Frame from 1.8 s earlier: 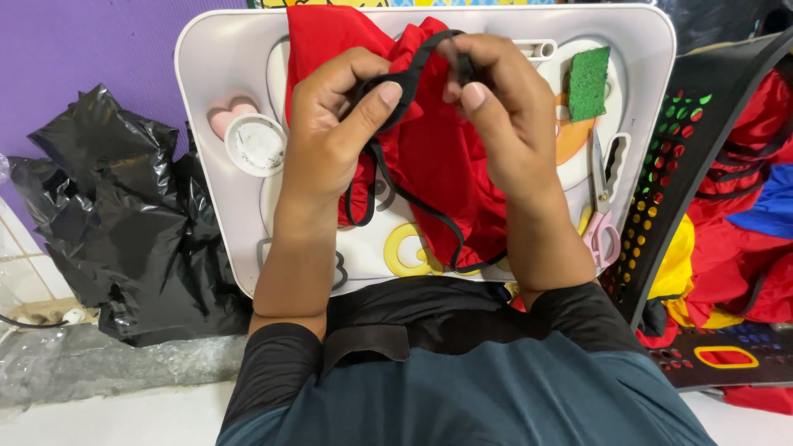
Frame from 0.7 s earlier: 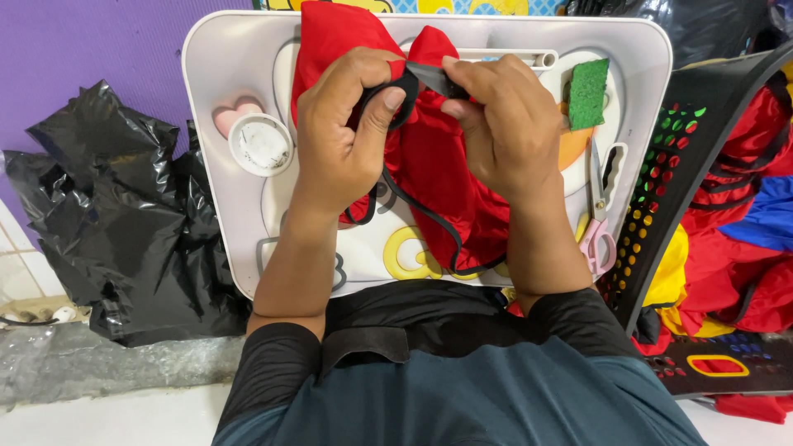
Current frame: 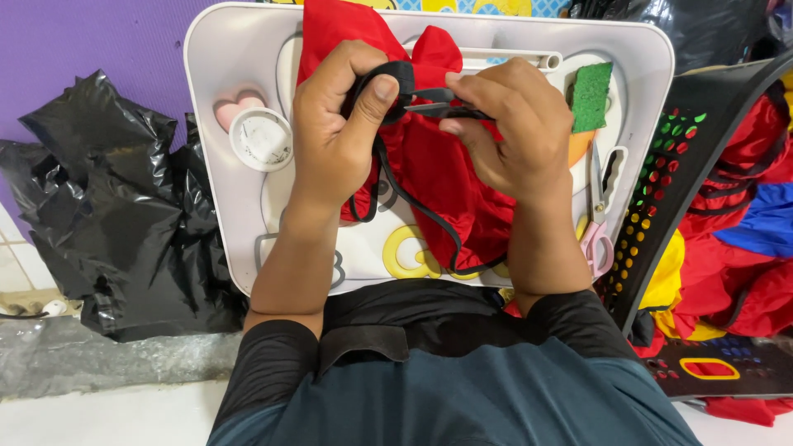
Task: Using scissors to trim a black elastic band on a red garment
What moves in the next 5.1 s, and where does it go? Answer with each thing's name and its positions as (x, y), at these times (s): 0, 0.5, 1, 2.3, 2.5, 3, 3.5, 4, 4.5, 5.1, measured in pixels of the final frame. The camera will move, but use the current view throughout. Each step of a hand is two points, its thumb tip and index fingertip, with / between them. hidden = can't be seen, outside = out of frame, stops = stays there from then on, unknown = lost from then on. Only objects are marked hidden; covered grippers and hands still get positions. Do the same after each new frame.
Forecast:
red garment with black trim: (419, 149) (419, 149) (420, 150) (429, 154) (427, 154) (421, 157) (419, 157) (426, 143) (448, 136) (440, 144)
black thread snips: (449, 103) (437, 104) (449, 105) (475, 97) (454, 119) (441, 131) (439, 126) (508, 111) (496, 82) (494, 106)
left hand: (389, 76)/(389, 97) (396, 78)/(402, 95) (397, 79)/(404, 97) (398, 91)/(417, 114) (399, 91)/(416, 118) (401, 94)/(408, 120) (392, 91)/(399, 117) (394, 83)/(406, 70) (456, 140)/(447, 121) (422, 105)/(419, 95)
right hand: (442, 116)/(454, 82) (434, 113)/(445, 84) (444, 128)/(455, 82) (469, 112)/(472, 77) (453, 133)/(452, 97) (442, 142)/(439, 115) (438, 139)/(439, 112) (465, 122)/(499, 109) (457, 87)/(455, 68) (441, 101)/(474, 58)

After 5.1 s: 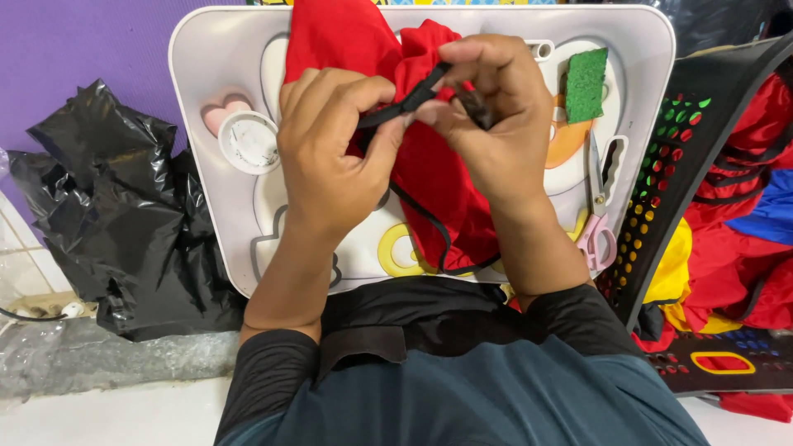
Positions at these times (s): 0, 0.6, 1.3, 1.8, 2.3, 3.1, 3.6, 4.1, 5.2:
black thread snips: (473, 105) (485, 99) (459, 106) (475, 107) (446, 78) (438, 87) (435, 87) (434, 90) (439, 93)
left hand: (399, 108)/(393, 99) (403, 121)/(400, 112) (415, 120)/(389, 110) (416, 130)/(394, 118) (391, 98)/(370, 90) (388, 103)/(370, 93) stops
right hand: (420, 102)/(449, 57) (449, 90)/(440, 86) (435, 112)/(421, 90) (445, 110)/(434, 96) (452, 98)/(443, 67) (442, 104)/(436, 77) (441, 105)/(433, 80) (436, 109)/(429, 79) (445, 108)/(437, 85)

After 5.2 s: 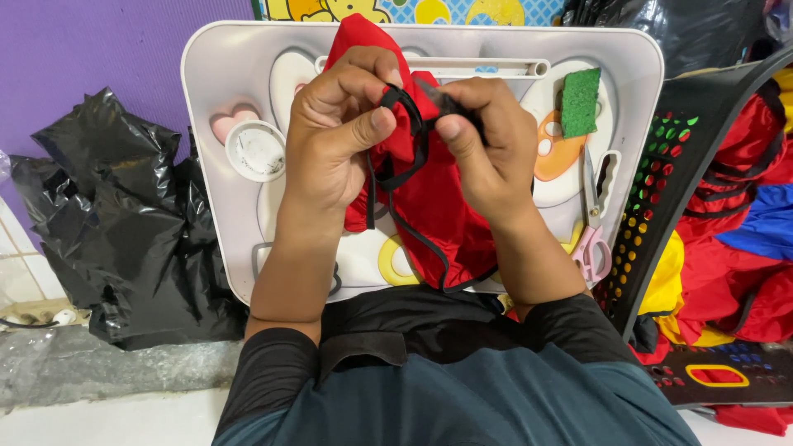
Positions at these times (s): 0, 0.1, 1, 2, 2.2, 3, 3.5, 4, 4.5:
red garment with black trim: (419, 164) (418, 163) (435, 175) (425, 229) (423, 224) (428, 227) (412, 231) (413, 230) (420, 230)
black thread snips: (446, 104) (448, 98) (539, 178) (543, 227) stops
pink-handled scissors: (591, 221) (591, 221) (591, 221) (603, 213) (602, 213) (597, 251) (482, 200) (471, 198) (465, 192)
left hand: (395, 113)/(383, 102) (388, 109)/(378, 100) (338, 120)/(316, 107) (394, 138)/(385, 131) (394, 132)/(386, 126) (417, 156)/(412, 149) (417, 181)/(410, 175) (416, 175)/(408, 174) (414, 173)/(403, 179)
right hand: (450, 119)/(443, 98) (453, 118)/(445, 93) (535, 194)/(553, 158) (581, 261)/(600, 254) (590, 267)/(606, 253) (538, 310)/(561, 283) (453, 273)/(486, 234) (446, 269)/(485, 235) (446, 262)/(486, 240)

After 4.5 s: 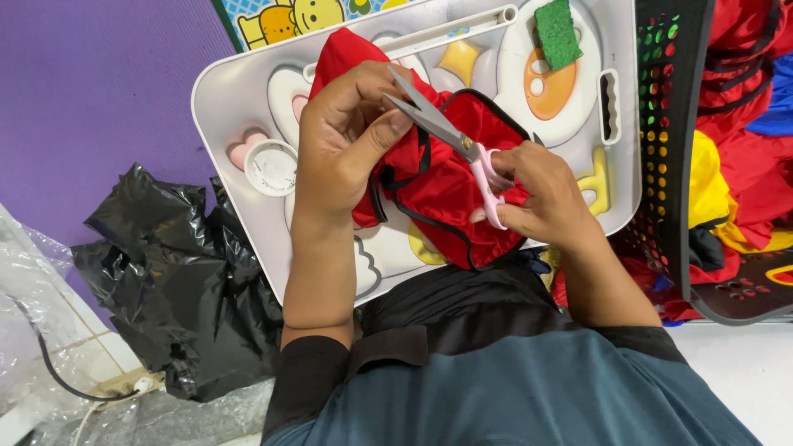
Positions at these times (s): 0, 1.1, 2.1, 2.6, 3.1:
red garment with black trim: (428, 164) (442, 163) (443, 162) (462, 158) (466, 140)
pink-handled scissors: (468, 147) (470, 150) (467, 144) (583, 123) (614, 136)
left hand: (406, 110)/(398, 120) (401, 99)/(398, 99) (394, 96)/(393, 88) (392, 99)/(391, 95) (410, 106)/(394, 105)
right hand: (469, 216)/(501, 185) (467, 220)/(488, 178) (466, 207)/(498, 171) (550, 168)/(570, 148) (613, 186)/(626, 189)

